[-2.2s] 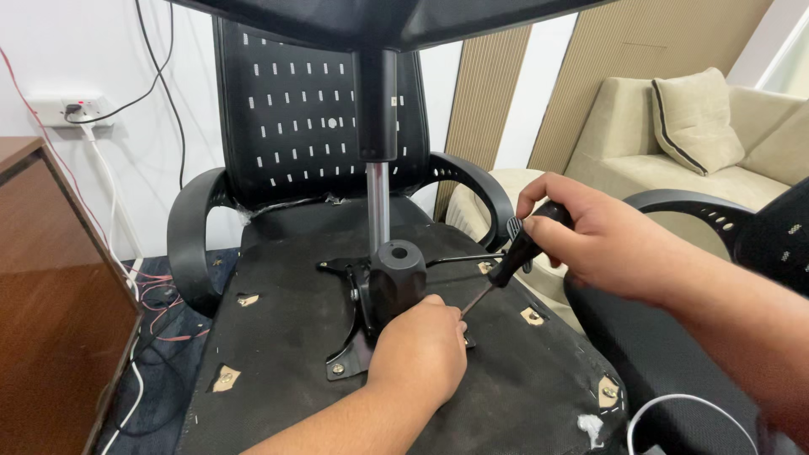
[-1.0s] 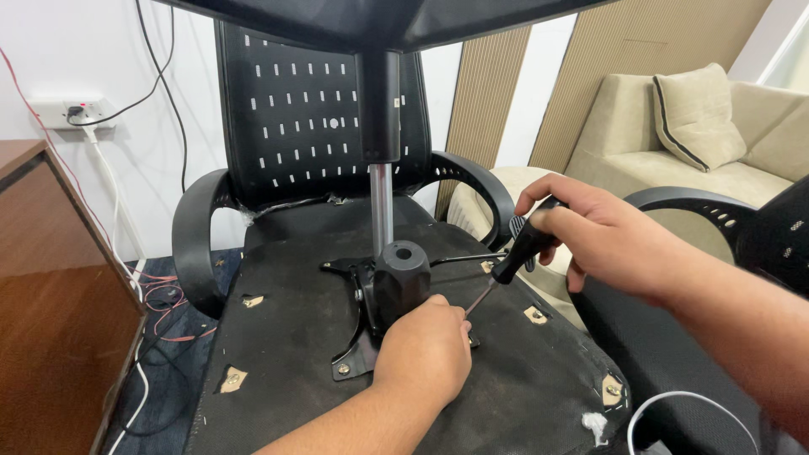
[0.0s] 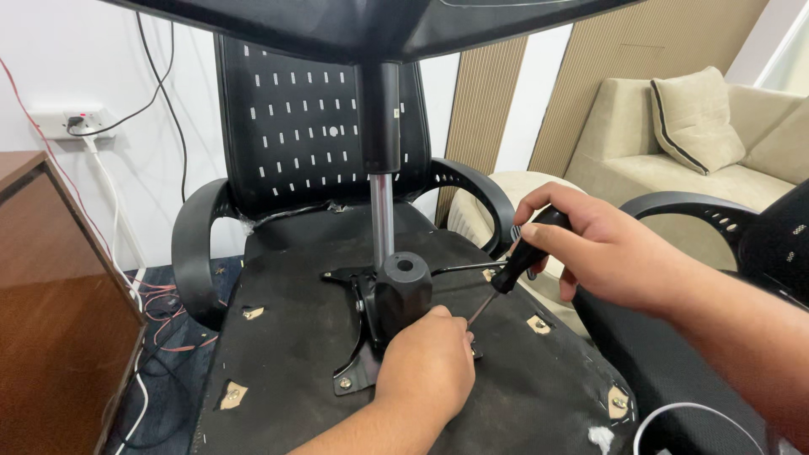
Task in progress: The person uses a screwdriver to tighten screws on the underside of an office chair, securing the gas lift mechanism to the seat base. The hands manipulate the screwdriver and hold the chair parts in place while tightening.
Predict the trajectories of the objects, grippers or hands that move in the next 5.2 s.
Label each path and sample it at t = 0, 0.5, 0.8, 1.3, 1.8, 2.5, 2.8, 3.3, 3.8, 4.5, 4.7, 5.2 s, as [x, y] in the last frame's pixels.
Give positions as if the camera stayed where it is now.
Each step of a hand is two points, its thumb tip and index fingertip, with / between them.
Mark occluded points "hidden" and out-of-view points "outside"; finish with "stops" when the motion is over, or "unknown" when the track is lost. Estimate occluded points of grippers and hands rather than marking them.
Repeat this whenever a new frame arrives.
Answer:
right hand: [522, 231]/[513, 227] [538, 238]/[513, 228] [533, 246]/[519, 220] [525, 247]/[507, 222] [528, 243]/[509, 223] [532, 238]/[527, 228] [527, 221]/[529, 238] [539, 234]/[529, 239] [533, 235]/[524, 229] [543, 226]/[528, 238] [541, 239]/[527, 217] [541, 241]/[514, 220]

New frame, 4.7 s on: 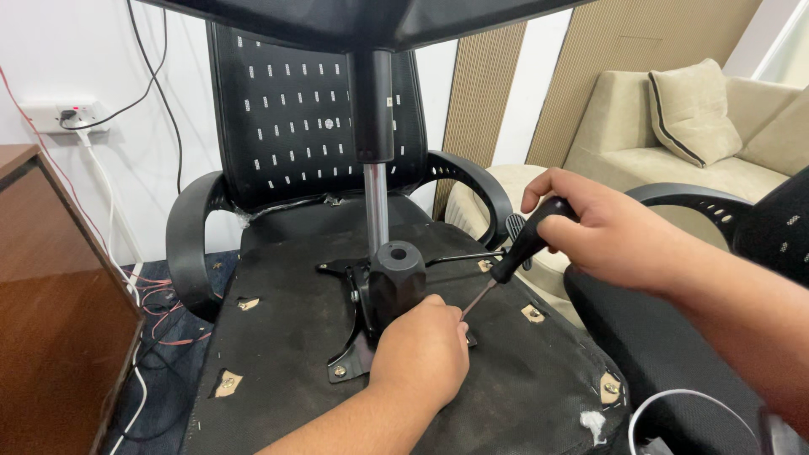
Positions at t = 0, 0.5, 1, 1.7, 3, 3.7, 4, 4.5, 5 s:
black-handled screwdriver: [517, 254] [513, 251] [514, 252] [513, 250] [514, 249] [512, 245] [502, 255] [450, 272] [436, 290]
left hand: [464, 326]/[454, 340] [463, 326]/[455, 339] [463, 325]/[454, 337] [462, 325]/[454, 339] [464, 326]/[453, 338] [468, 323]/[454, 334] [446, 347]/[439, 335] [325, 332]/[320, 322] [314, 346]/[314, 337]
right hand: [536, 228]/[522, 207] [535, 229]/[508, 209] [532, 216]/[508, 213] [530, 231]/[511, 206] [537, 222]/[511, 206] [533, 222]/[520, 191] [532, 218]/[520, 189] [494, 259]/[486, 219] [479, 284]/[465, 240]

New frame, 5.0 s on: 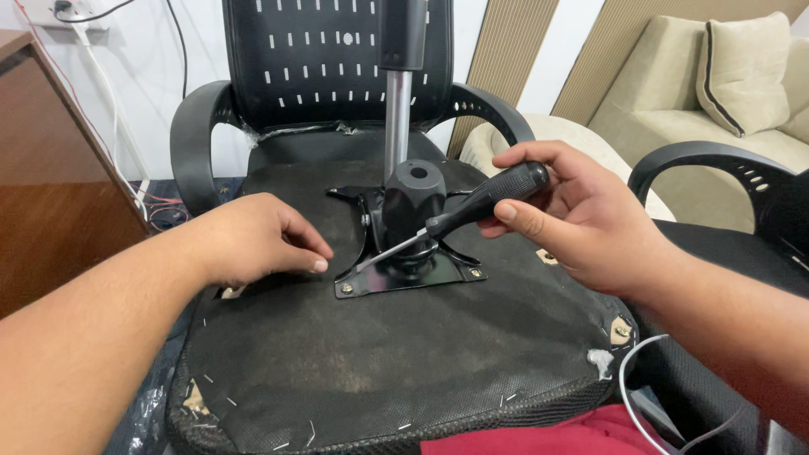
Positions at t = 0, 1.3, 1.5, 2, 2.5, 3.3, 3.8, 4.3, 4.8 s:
black-handled screwdriver: [460, 216] [449, 225] [448, 223] [414, 198] [380, 189] [370, 157] [340, 200] [338, 206] [345, 241]
left hand: [324, 269]/[323, 261] [342, 280]/[348, 271] [343, 284]/[349, 275] [344, 286]/[344, 281] [352, 274]/[362, 247] [388, 173]/[369, 11] [383, 114]/[317, 129] [354, 103]/[302, 136] [374, 106]/[344, 133]
right hand: [509, 212]/[498, 165] [490, 222]/[479, 151] [490, 219]/[481, 146] [439, 182]/[422, 102] [392, 152]/[393, 124] [375, 128]/[350, 55] [536, 150]/[486, 163] [488, 221]/[465, 197] [486, 233]/[458, 219]

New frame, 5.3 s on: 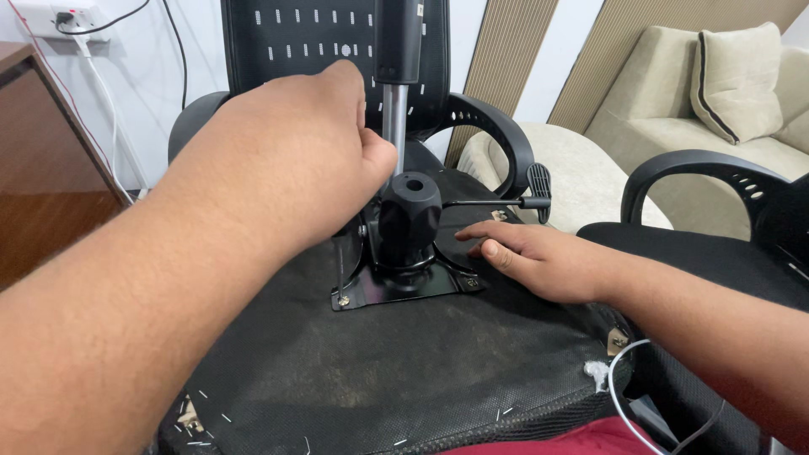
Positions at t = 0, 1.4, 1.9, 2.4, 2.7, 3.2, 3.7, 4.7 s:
black-handled screwdriver: [339, 246] [332, 219] [329, 211] [331, 214] [335, 218] [342, 210] [343, 217] [325, 212]
left hand: [368, 123]/[336, 122] [347, 147]/[323, 137] [348, 141]/[320, 122] [353, 138]/[315, 132] [359, 150]/[321, 128] [384, 130]/[324, 120] [374, 157]/[327, 123] [335, 148]/[315, 127]

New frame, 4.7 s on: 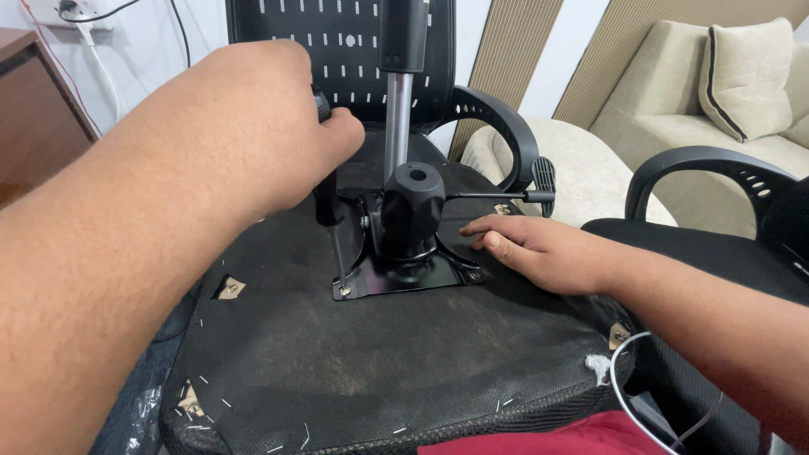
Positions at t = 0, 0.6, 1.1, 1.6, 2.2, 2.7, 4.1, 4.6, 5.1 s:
black-handled screwdriver: [326, 202] [324, 212] [336, 208] [328, 208] [328, 208] [331, 230] [325, 203] [320, 207] [309, 202]
left hand: [337, 138]/[317, 117] [360, 154]/[319, 133] [363, 132]/[318, 121] [353, 130]/[311, 123] [350, 132]/[309, 125] [330, 173]/[300, 172] [330, 133]/[283, 150] [328, 127]/[281, 134] [342, 115]/[288, 128]

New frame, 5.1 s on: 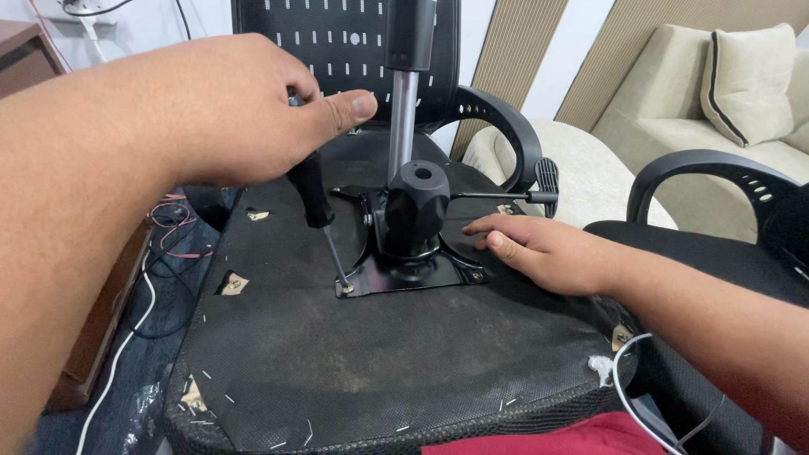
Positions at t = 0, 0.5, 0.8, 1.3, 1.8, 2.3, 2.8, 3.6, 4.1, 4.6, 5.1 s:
black-handled screwdriver: [313, 198] [319, 188] [318, 193] [338, 181] [359, 179] [333, 165] [335, 188] [330, 186] stops
left hand: [349, 111]/[294, 124] [330, 27]/[326, 94] [320, 33]/[332, 94] [342, 92]/[353, 113] [393, 120]/[373, 104] [352, 81]/[359, 64] [328, 96]/[369, 79] [363, 118]/[355, 95] [358, 118]/[350, 97] [351, 123]/[338, 97] [358, 124]/[347, 100]

